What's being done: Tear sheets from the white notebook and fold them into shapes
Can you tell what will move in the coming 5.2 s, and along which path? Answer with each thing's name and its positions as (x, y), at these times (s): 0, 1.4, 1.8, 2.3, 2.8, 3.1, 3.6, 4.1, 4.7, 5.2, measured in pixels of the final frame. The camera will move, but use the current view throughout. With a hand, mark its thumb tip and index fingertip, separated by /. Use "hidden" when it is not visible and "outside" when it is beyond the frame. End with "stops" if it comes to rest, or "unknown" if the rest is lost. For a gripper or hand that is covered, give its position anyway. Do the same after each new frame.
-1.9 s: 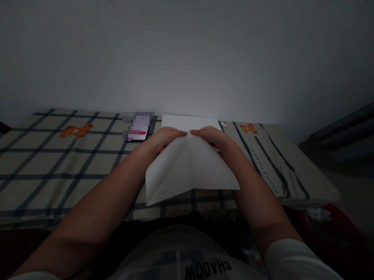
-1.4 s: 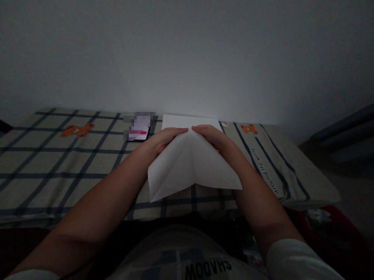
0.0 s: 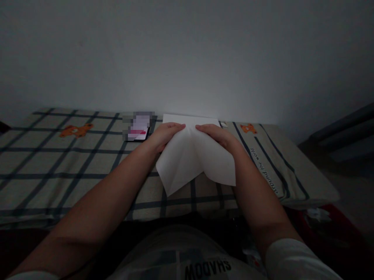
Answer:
creased white paper sheet: (193, 154) (194, 142) stops
left hand: (187, 127)/(186, 130) (176, 127)/(172, 125) (191, 143)/(189, 132) (192, 142)/(192, 132) (194, 142)/(191, 131) (191, 141)/(190, 131) (193, 142)/(192, 132) (194, 142)/(193, 132) (193, 142)/(192, 142) (193, 143)/(191, 143)
right hand: (194, 127)/(194, 134) (210, 120)/(212, 124) (210, 125)/(211, 128) (214, 132)/(213, 129) unknown

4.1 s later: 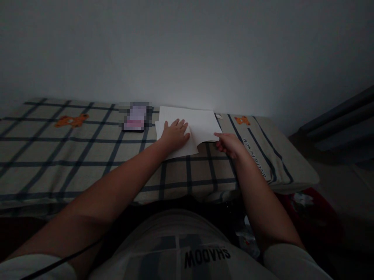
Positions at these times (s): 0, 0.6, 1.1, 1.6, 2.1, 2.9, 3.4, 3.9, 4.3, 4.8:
creased white paper sheet: (192, 135) (193, 134) (192, 134) (191, 126) (188, 125) (188, 125) (188, 124) (190, 125) (190, 125) (193, 122)
left hand: (189, 133)/(188, 124) (189, 133)/(188, 133) (188, 134)/(187, 134) (186, 127)/(187, 123) (186, 131)/(185, 124) (188, 134)/(185, 124) (188, 133)/(186, 131) (187, 134)/(187, 131) (189, 135)/(187, 131) (191, 133)/(188, 136)
right hand: (214, 135)/(215, 140) (214, 139)/(215, 142) (219, 141)/(221, 142) unknown

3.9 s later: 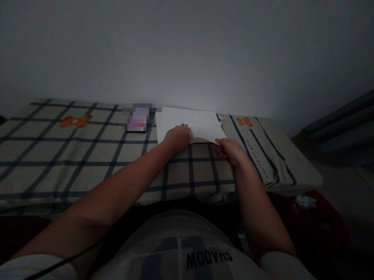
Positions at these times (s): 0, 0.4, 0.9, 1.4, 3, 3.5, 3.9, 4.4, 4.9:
creased white paper sheet: (192, 125) (193, 125) (196, 123) (196, 123) (200, 126) (183, 104) (177, 113) (183, 113) (184, 114)
left hand: (189, 134)/(189, 132) (191, 135)/(189, 132) (193, 134)/(190, 136) (193, 135)/(193, 130) (198, 143)/(194, 139) (172, 106)/(176, 106) (167, 111)/(169, 105) (168, 110)/(174, 106) (168, 107)/(175, 109)
right hand: (216, 141)/(218, 145) (219, 144)/(221, 149) (219, 139)/(220, 145) (218, 141)/(219, 148) (225, 139)/(227, 140) (205, 114)/(208, 112) (180, 133)/(182, 121) (187, 119)/(189, 127) (194, 117)/(197, 118)

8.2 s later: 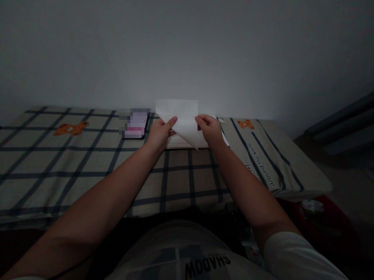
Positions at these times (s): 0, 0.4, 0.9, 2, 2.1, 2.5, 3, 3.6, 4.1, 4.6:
left hand: (177, 116)/(175, 117) (179, 118)/(176, 118) (177, 117)/(174, 117) (168, 112)/(163, 117) (167, 112)/(163, 118) (163, 109)/(161, 116) (181, 118)/(175, 125) (181, 120)/(175, 127) (185, 122)/(181, 127) (179, 118)/(174, 125)

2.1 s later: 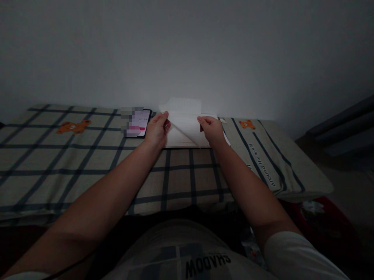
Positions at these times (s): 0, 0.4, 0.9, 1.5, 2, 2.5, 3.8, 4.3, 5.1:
creased white paper sheet: (185, 117) (185, 117) (187, 116) (187, 114) (188, 114) (183, 111) (184, 107) (185, 104) (183, 101)
left hand: (169, 111)/(164, 117) (165, 108)/(163, 115) (182, 118)/(177, 125) (183, 119)/(176, 126) (186, 122)/(182, 126) (180, 118)/(175, 124) (182, 118)/(177, 126) (185, 122)/(180, 130) (188, 126)/(181, 132)
right hand: (197, 117)/(198, 124) (197, 116)/(197, 123) (199, 115)/(198, 122) (199, 114)/(197, 120) (199, 114)/(197, 120) (193, 120)/(193, 124) (190, 124)/(191, 127) stops

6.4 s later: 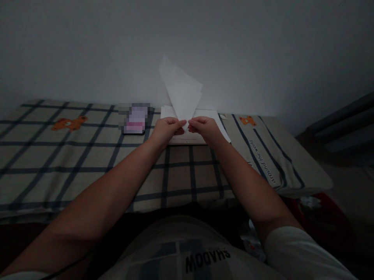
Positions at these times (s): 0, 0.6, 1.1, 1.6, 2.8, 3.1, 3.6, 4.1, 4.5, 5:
creased white paper sheet: (182, 90) (190, 82) (189, 83) (190, 87) (190, 94) (191, 94) (189, 97) (185, 98) stops
left hand: (189, 122)/(180, 127) (191, 123)/(189, 126) (192, 125)/(188, 127) (192, 131)/(186, 127) (189, 126)/(181, 129) (188, 120)/(182, 124) (185, 119)/(181, 121) (183, 119)/(178, 119) (181, 117)/(176, 117) (177, 116)/(175, 116)
right hand: (187, 121)/(189, 123) (191, 116)/(193, 120) (191, 116)/(192, 120) (192, 115)/(194, 119) (195, 113)/(198, 116) (194, 113)/(197, 117) (194, 114)/(196, 117) (193, 114)/(196, 118) (192, 115)/(195, 118) (191, 117)/(194, 119)

